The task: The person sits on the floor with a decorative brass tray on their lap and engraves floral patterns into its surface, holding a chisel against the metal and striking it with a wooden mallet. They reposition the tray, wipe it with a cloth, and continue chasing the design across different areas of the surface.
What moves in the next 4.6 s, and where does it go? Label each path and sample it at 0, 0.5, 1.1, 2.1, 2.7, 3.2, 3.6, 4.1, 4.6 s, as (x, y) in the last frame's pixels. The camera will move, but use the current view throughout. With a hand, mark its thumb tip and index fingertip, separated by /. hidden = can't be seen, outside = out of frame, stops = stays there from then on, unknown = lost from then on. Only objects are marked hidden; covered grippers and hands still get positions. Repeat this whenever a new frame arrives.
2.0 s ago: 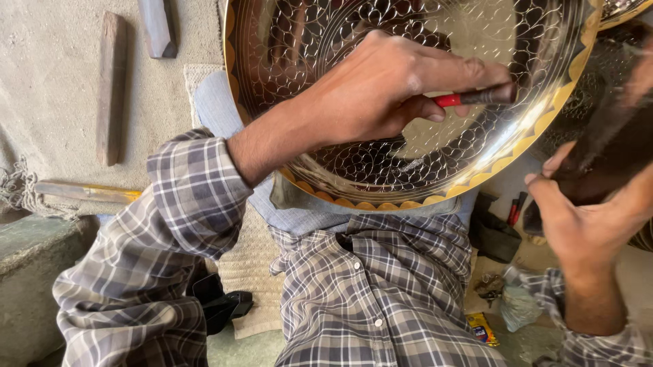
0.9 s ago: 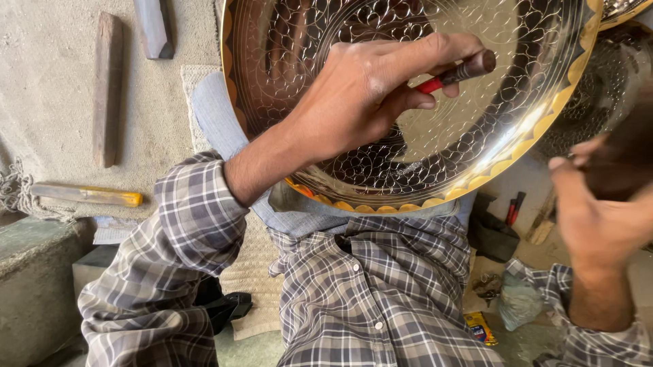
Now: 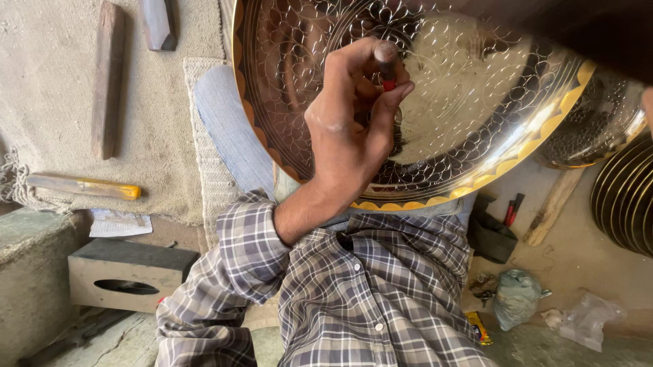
metal chisel with red band: (388, 73) (392, 50) (466, 138) (462, 96) (463, 110) (466, 88) (467, 105) (469, 122) (432, 71)
dark wooden mallet: (582, 29) (564, 40) (573, 194) (575, 127) (600, 143) (585, 129) (607, 220) (547, 149) (627, 137)
left hand: (401, 77)/(383, 48) (412, 71)/(393, 22) (444, 141)/(505, 141) (436, 101)/(489, 74) (433, 110)/(490, 92) (449, 109)/(489, 71) (438, 116)/(492, 84) (437, 112)/(496, 105) (421, 91)/(443, 42)
right hand: (566, 90)/(583, 63) (575, 125)/(617, 76) (499, 212)/(586, 212) (545, 181)/(633, 153) (538, 186)/(625, 165) (534, 185)/(613, 156) (550, 203)/(638, 185) (530, 193)/(595, 162) (579, 171)/(598, 163)

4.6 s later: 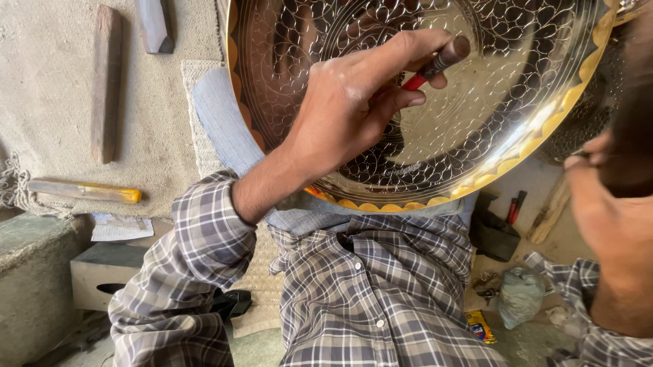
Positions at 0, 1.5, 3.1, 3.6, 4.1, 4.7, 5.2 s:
metal chisel with red band: (431, 69) (453, 84) hidden hidden (383, 61) (407, 76) (411, 80)
dark wooden mallet: (631, 133) (604, 86) (624, 52) (592, 197) (598, 168) (617, 195) (635, 220)
left hand: (420, 90)/(442, 40) (445, 96)/(475, 60) (378, 231)/(385, 212) outside (395, 87)/(391, 28) (404, 101)/(414, 48) (405, 101)/(418, 52)
right hand: (583, 168)/(601, 159) (582, 155)/(591, 137) (577, 121)/(588, 114) (492, 186)/(560, 169) (505, 198)/(584, 168) (544, 195)/(615, 174) (594, 198)/(608, 204)

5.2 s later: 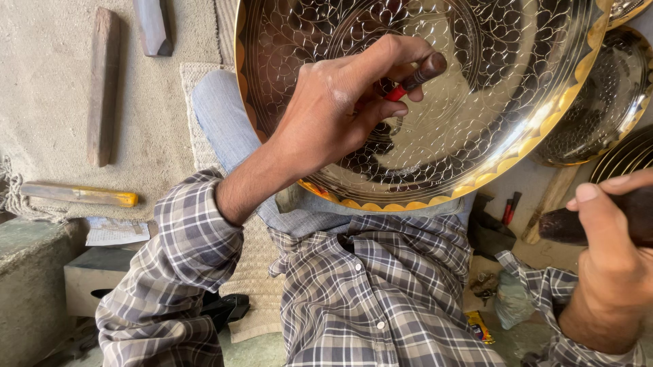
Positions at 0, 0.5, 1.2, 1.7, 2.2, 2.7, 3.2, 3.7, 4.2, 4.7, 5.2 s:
metal chisel with red band: (410, 83) (430, 102) (439, 143) (438, 98) (438, 104) (398, 81) (378, 80) (414, 92) (376, 88) (373, 85) (404, 88)
dark wooden mallet: (627, 218) (531, 124) (575, 204) (581, 151) (594, 148) (626, 135) (531, 65) (628, 110) (567, 57) (533, 46) (574, 61)
left hand: (404, 103)/(418, 55) (412, 105)/(454, 76) (403, 147)/(430, 135) (410, 109)/(464, 78) (403, 110)/(463, 79) (381, 91)/(405, 50) (388, 86)/(381, 46) (402, 111)/(425, 73) (380, 96)/(376, 66) (390, 98)/(372, 65) (401, 101)/(409, 69)
right hand: (588, 197)/(602, 203) (528, 190)/(577, 150) (499, 213)/(600, 213) (520, 202)/(612, 181) (535, 180)/(604, 152) (561, 153)/(572, 139) (586, 129)/(565, 84) (565, 163)/(591, 117) (573, 124)/(568, 78) (576, 107)/(557, 65) (575, 117)/(562, 71)

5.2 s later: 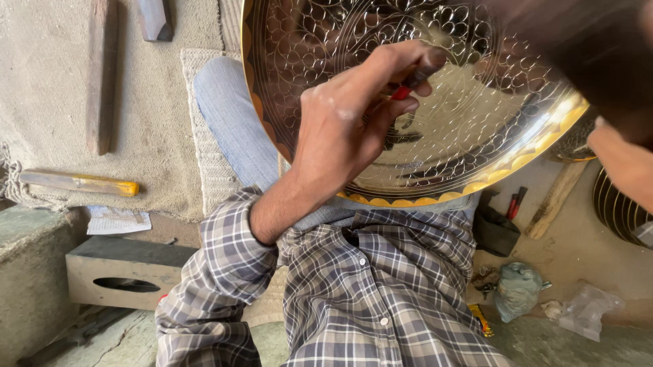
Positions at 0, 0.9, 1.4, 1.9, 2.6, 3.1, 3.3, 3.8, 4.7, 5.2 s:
metal chisel with red band: (414, 80) (393, 75) (408, 83) (413, 88) (427, 84) (435, 97) (440, 117) (448, 118) (436, 94) (413, 74)
dark wooden mallet: (592, 53) (620, 54) (538, 60) (582, 50) (575, 158) (518, 138) (501, 159) (501, 185) (594, 208) (583, 97)
left hand: (411, 92)/(421, 59) (404, 92)/(396, 52) (406, 97)/(411, 70) (409, 97)/(419, 69) (411, 97)/(446, 55) (410, 108)/(461, 76) (421, 128)/(481, 105) (417, 127)/(468, 117) (411, 103)/(465, 72) (403, 93)/(428, 52)
right hand: (589, 112)/(579, 63) (598, 120)/(616, 102) (590, 108)/(578, 71) (586, 128)/(588, 62) (495, 227)/(592, 157) (484, 219)/(569, 168) (462, 229)/(550, 194) (444, 231)/(518, 210) (524, 224)/outside (542, 194)/(633, 115)

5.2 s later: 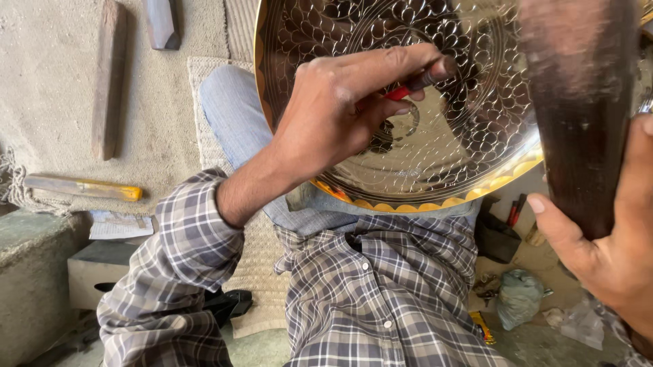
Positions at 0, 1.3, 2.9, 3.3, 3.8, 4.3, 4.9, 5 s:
metal chisel with red band: (416, 84) (440, 133) hidden (410, 32) (446, 48) (454, 53) (435, 53) (435, 52)
dark wooden mallet: (582, 107) (493, 179) (586, 214) (606, 180) (647, 144) (608, 94) (567, 43) (624, 29)
large engraved brass tray: (445, 50) (445, 54) (427, 51) (427, 51) (431, 48) (436, 51) stops
left hand: (406, 102)/(431, 63) (415, 140)/(471, 128) unknown
right hand: (542, 202)/(630, 125) (459, 244)/(531, 225) (486, 201)/(551, 183) (532, 191)/(613, 156) (578, 161)/(589, 158) (634, 145)/(638, 153) (594, 82)/(600, 76) (596, 84)/(601, 76)

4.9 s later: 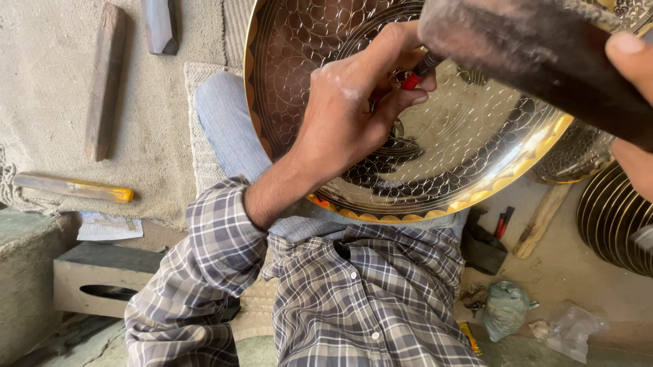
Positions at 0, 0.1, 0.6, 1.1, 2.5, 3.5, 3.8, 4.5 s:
metal chisel with red band: (421, 69) (422, 68) (459, 82) (462, 108) (379, 63) (463, 115) (463, 123) (405, 64)
dark wooden mallet: (551, 63) (603, 52) (617, 105) (552, 146) hidden (600, 130) (602, 203) (567, 60)
left hand: (422, 86)/(430, 38) (424, 88)/(428, 38) (440, 102)/(487, 60) (430, 108)/(500, 89) (394, 76)/(372, 36) (436, 119)/(501, 98) (434, 134)/(503, 107) (406, 78)/(407, 38)
right hand: (576, 101)/(581, 95) (577, 103)/(582, 96) (573, 174)/(586, 170) (555, 192)/(608, 172) (589, 97)/(610, 30) (562, 189)/(636, 150) (542, 199)/(583, 185) (563, 114)/(583, 65)

